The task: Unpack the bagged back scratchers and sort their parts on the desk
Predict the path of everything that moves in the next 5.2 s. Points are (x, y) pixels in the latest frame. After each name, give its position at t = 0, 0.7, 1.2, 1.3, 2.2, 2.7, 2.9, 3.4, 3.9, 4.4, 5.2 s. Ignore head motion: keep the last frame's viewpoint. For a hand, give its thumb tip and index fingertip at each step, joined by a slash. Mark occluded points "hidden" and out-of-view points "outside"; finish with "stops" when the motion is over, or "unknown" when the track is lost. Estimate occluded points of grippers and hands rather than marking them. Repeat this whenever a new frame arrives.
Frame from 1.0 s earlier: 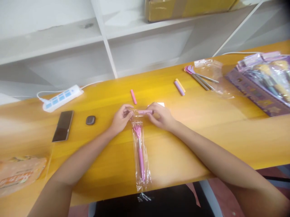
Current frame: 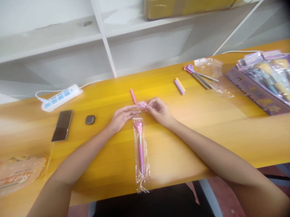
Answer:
pink back scratcher in clear bag: (141, 149) (141, 149) (141, 149) (141, 149) (139, 148) (135, 148) (135, 148) (136, 149) (135, 150) (136, 150) (140, 152)
small pink label card: (142, 105) (140, 108) (140, 110) (140, 110) (138, 112) (137, 114) (138, 114) (141, 114) (139, 115) stops
left hand: (132, 112)/(138, 107) (129, 112)/(137, 106) (130, 113)/(138, 106) (130, 113)/(138, 106) (129, 113)/(137, 104) (130, 113)/(137, 104) (130, 114)/(139, 105) (139, 117)/(135, 111) (140, 118)/(138, 114) (141, 119)/(138, 113) (139, 117)/(135, 113)
right hand: (146, 107)/(149, 106) (144, 108)/(146, 107) (145, 109)/(142, 109) (145, 109)/(143, 109) (145, 112)/(140, 110) (146, 112)/(141, 112) (146, 109)/(144, 103) (146, 109)/(145, 109) (142, 117)/(140, 117) (142, 120)/(141, 120) (143, 118)/(146, 120)

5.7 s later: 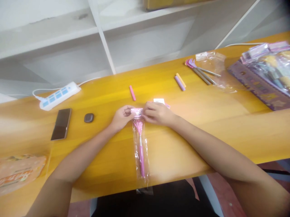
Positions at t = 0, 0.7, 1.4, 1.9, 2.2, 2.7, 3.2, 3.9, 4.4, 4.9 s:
pink back scratcher in clear bag: (141, 149) (144, 139) outside outside outside outside outside stops
small pink label card: (137, 112) (131, 107) outside hidden hidden hidden hidden hidden hidden hidden
purple telescopic back scratcher: (202, 72) (202, 72) (202, 72) (202, 72) (202, 72) (202, 72) (204, 68) (208, 62) (180, 69) (170, 71)
purple handle grip: (180, 83) (180, 83) (180, 83) (180, 83) (180, 83) (180, 83) (180, 83) (180, 83) (180, 83) (172, 82)
left hand: (137, 114)/(134, 110) (131, 108)/(127, 107) (129, 109)/(130, 108) (129, 110)/(131, 108) (130, 111)/(132, 109) (131, 111)/(132, 109) (133, 112)/(133, 111) (133, 114)/(134, 112) stops
right hand: (143, 115)/(145, 117) (138, 135)/(144, 133) outside (289, 67)/outside (289, 65)/outside outside/(278, 16) unknown

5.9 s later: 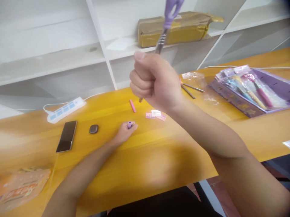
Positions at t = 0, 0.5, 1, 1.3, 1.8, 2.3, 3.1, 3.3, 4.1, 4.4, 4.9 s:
purple telescopic back scratcher: (159, 46) (135, 105) (137, 105) (134, 105) (134, 104) (147, 107) (146, 108) (146, 108) (139, 116) (140, 117) (142, 118)
purple handle grip: (130, 125) (130, 126) (131, 127) (130, 126) (131, 126) (126, 114) (124, 114) (125, 114) (118, 120) (116, 121) (119, 122)
right hand: (129, 55)/(155, 77) (123, 106)/(134, 117) (124, 105)/(134, 116) (123, 106)/(132, 115) (128, 99)/(134, 106) (160, 97)/(159, 102) (160, 102)/(163, 109) (161, 100)/(164, 108) (152, 113)/(154, 116) (151, 118)/(152, 116) (156, 116)/(154, 115)

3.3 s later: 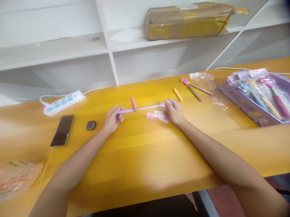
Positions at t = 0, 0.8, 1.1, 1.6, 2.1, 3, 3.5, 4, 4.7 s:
purple telescopic back scratcher: (149, 107) (140, 116) (141, 117) (143, 117) (143, 119) (133, 121) (131, 120) (126, 101) (128, 85)
purple handle grip: (125, 112) (118, 117) (116, 119) (118, 120) (118, 122) (118, 125) (118, 124) (106, 105) hidden
right hand: (165, 100)/(168, 109) (154, 113)/(156, 116) (153, 118)/(153, 116) (158, 116)/(156, 116) (159, 118)/(154, 116) (143, 118)/(141, 120) (139, 118)/(138, 120) (132, 98)/(133, 100) (186, 74)/(189, 80)

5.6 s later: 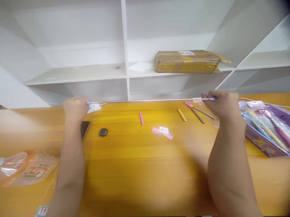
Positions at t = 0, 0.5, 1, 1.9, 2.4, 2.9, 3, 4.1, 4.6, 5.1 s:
purple telescopic back scratcher: (150, 100) (152, 100) (152, 100) (142, 116) (142, 116) (143, 116) (143, 116) (153, 100) (155, 99) (157, 98)
purple handle grip: (81, 103) (81, 103) (82, 103) (124, 117) (123, 117) (124, 116) (124, 116) (88, 101) stops
left hand: (85, 104)/(85, 107) (86, 104)/(84, 107) (86, 104)/(85, 108) (125, 117)/(126, 122) (126, 114)/(126, 121) (126, 110)/(126, 119) (127, 110)/(125, 119) (92, 96)/(89, 106) (92, 101)/(89, 106) (92, 102)/(91, 107)
right hand: (204, 96)/(212, 101) (210, 95)/(215, 101) unknown

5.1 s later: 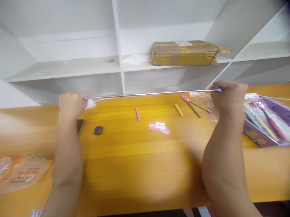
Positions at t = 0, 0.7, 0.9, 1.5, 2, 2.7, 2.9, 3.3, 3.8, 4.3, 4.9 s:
purple telescopic back scratcher: (153, 93) (143, 110) (143, 106) (141, 108) (145, 106) (145, 91) (153, 92) (152, 93) (154, 93) (164, 93) (163, 92)
purple handle grip: (79, 99) (122, 114) (122, 109) (120, 111) (128, 107) (84, 97) (80, 96) (83, 96) (84, 96) (87, 96) (83, 95)
left hand: (83, 100)/(82, 105) (127, 112)/(127, 116) (131, 110)/(132, 112) (128, 111)/(129, 115) (131, 108)/(130, 112) (89, 97)/(92, 100) (80, 99)/(81, 102) (84, 99)/(85, 101) (85, 98)/(87, 102) (90, 97)/(90, 101) (84, 97)/(85, 101)
right hand: (214, 91)/(215, 93) (160, 105)/(157, 107) (152, 106)/(148, 108) (151, 107)/(148, 109) (155, 104)/(151, 106) (196, 91)/(193, 93) (214, 90)/(214, 92) (209, 90)/(213, 95) (213, 93)/(212, 94) (226, 91)/(225, 93) (226, 87)/(228, 92)

